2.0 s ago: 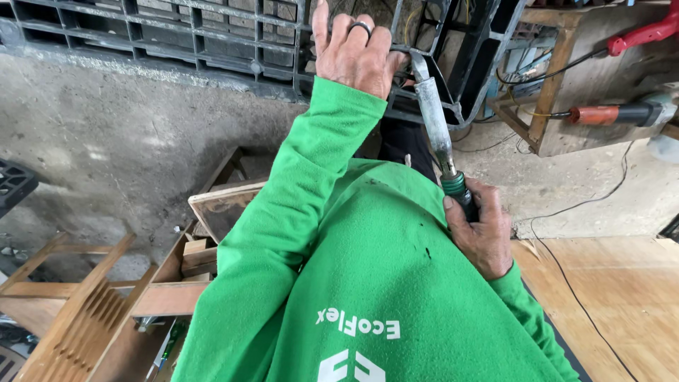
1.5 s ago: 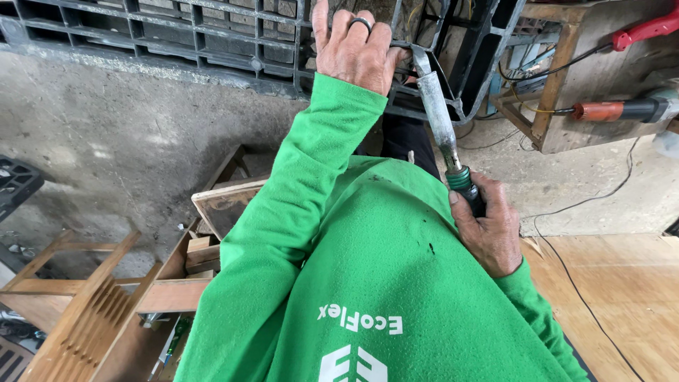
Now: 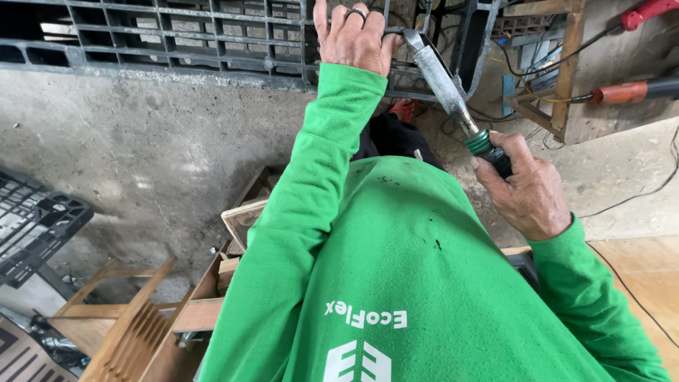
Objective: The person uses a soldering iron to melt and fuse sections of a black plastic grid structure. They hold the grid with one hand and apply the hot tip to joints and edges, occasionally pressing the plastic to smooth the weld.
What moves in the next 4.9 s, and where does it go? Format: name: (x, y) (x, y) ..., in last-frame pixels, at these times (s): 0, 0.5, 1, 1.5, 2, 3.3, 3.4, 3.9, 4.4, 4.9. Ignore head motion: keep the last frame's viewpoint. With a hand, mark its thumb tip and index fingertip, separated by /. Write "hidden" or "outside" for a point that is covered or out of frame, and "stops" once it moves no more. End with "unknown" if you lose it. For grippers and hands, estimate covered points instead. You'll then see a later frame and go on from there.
soldering iron with green and black handle: (468, 124) (478, 126) (467, 127) (462, 126) (461, 125) outside outside outside stops
small green cloth: hidden hidden hidden hidden hidden hidden hidden hidden outside (414, 22)
left hand: (398, 33)/(377, 17) (399, 35)/(380, 14) (393, 32)/(378, 3) (394, 29)/outside (395, 27)/(380, 2) (399, 36)/(382, 27) (399, 38)/(382, 27) (400, 39)/(386, 21) (402, 36)/(388, 22) (396, 37)/(389, 31)
right hand: (477, 164)/(493, 140) (490, 162)/(503, 141) (478, 163)/(492, 141) (470, 163)/(485, 139) (469, 162)/(483, 140) outside outside unknown

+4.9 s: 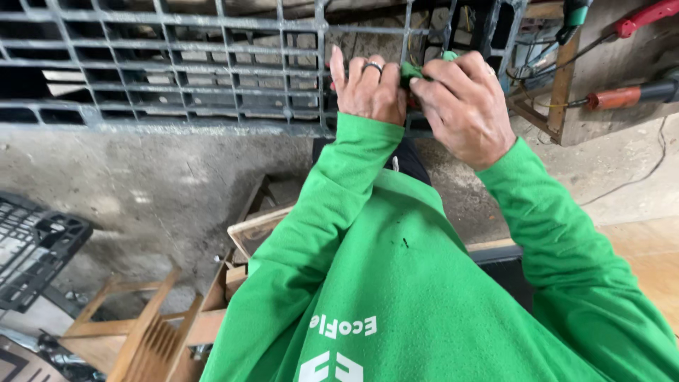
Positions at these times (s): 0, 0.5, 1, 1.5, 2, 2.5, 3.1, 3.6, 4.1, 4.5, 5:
soldering iron with green and black handle: (576, 11) (576, 11) (576, 11) outside (506, 169) (461, 183) (453, 183) (456, 176) (454, 169) (494, 178) (450, 166)
left hand: (400, 79)/(393, 75) (413, 87)/(397, 76) (406, 85)/(389, 74) (412, 83)/(396, 70) (413, 88)/(394, 80) (409, 89)/(392, 79) (405, 85)/(390, 75) (404, 83)/(389, 72) (403, 83)/(389, 70) (395, 76)/(388, 66) (395, 52)/(390, 39)

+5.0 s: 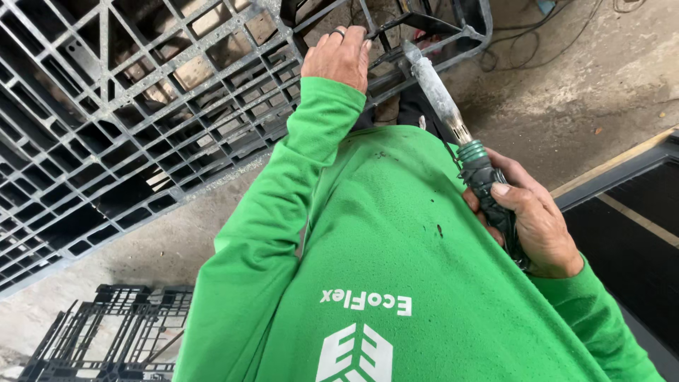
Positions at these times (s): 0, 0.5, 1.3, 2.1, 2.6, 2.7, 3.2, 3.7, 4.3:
soldering iron with green and black handle: (460, 133) (442, 118) (441, 113) (443, 117) (442, 118) (442, 118) (441, 119) (441, 118) (460, 103)
left hand: (369, 42)/(359, 34) (364, 48)/(354, 41) (359, 50)/(352, 42) stops
right hand: (499, 188)/(481, 152) (480, 168)/(463, 134) (486, 160)/(462, 127) (489, 168)/(466, 132) (488, 168)/(462, 133) (487, 169)/(462, 133) (486, 169)/(461, 134) (485, 170)/(462, 134) (498, 177)/(488, 112)

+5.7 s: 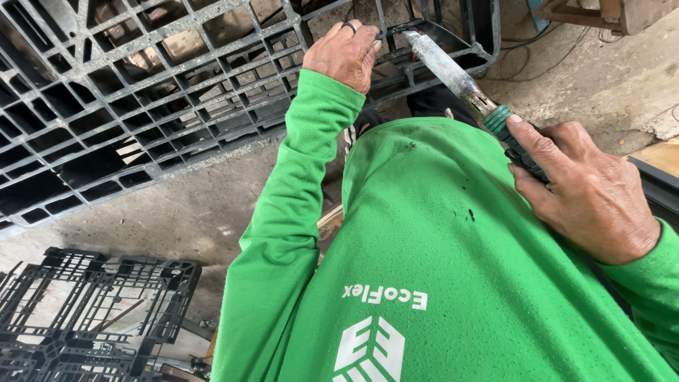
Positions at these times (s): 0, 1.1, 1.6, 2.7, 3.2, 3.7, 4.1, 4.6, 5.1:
soldering iron with green and black handle: (482, 104) (485, 104) (485, 103) (461, 117) (464, 109) (470, 116) (483, 97) (572, 44) (587, 6)
right hand: (514, 176)/(513, 115) (518, 175)/(519, 116) (516, 173)/(517, 116) (498, 175)/(486, 138) (499, 167)/(485, 130) (504, 180)/(500, 132) (524, 170)/(517, 113) (569, 137)/(604, 68) (597, 96)/(613, 24)

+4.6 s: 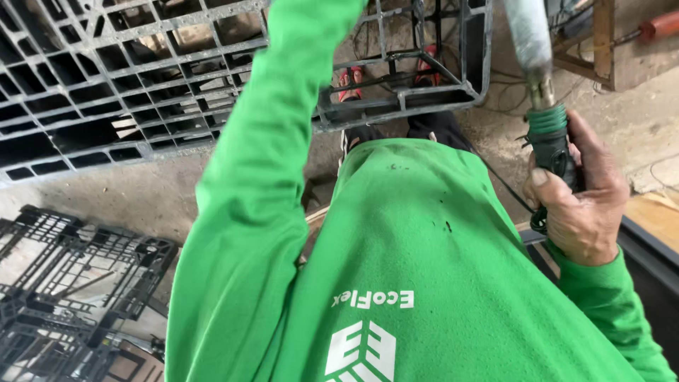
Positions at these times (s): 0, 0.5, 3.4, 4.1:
soldering iron with green and black handle: (542, 93) (557, 63) (525, 75) (517, 73)
thin black plastic strip: hidden hidden (303, 5) (386, 32)
right hand: (532, 175)/(568, 118) (558, 142)/(579, 81) (566, 143)/(549, 91) (564, 138)/(542, 86)

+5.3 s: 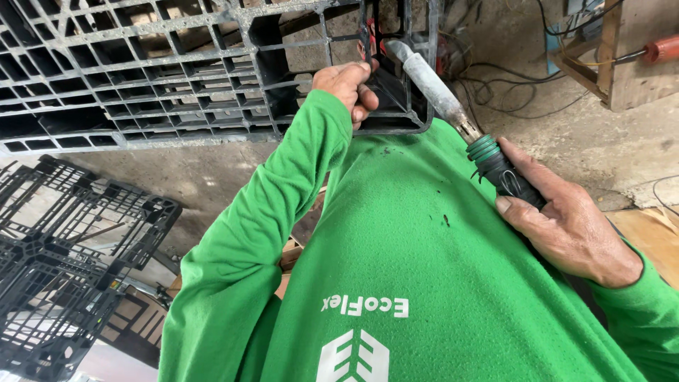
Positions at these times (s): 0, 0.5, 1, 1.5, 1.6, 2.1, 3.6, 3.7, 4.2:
soldering iron with green and black handle: (469, 132) (452, 133) (439, 108) (423, 80) (430, 75) (438, 73) (424, 73) stops
thin black plastic strip: (368, 51) (371, 56) (349, 64) (344, 87) (351, 84) (345, 84) (359, 55) stops
left hand: (364, 67)/(378, 65) (369, 74)/(376, 62) (357, 93)/(343, 67) (334, 96)/(331, 87) (337, 94)/(336, 88) (352, 102)/(325, 85) (369, 66)/(353, 64) stops
right hand: (503, 205)/(504, 146) (486, 206)/(489, 148) (497, 168)/(479, 114) (497, 112)/(468, 68) (502, 108)/(474, 63) (512, 98)/(480, 59) (491, 95)/(465, 62) stops

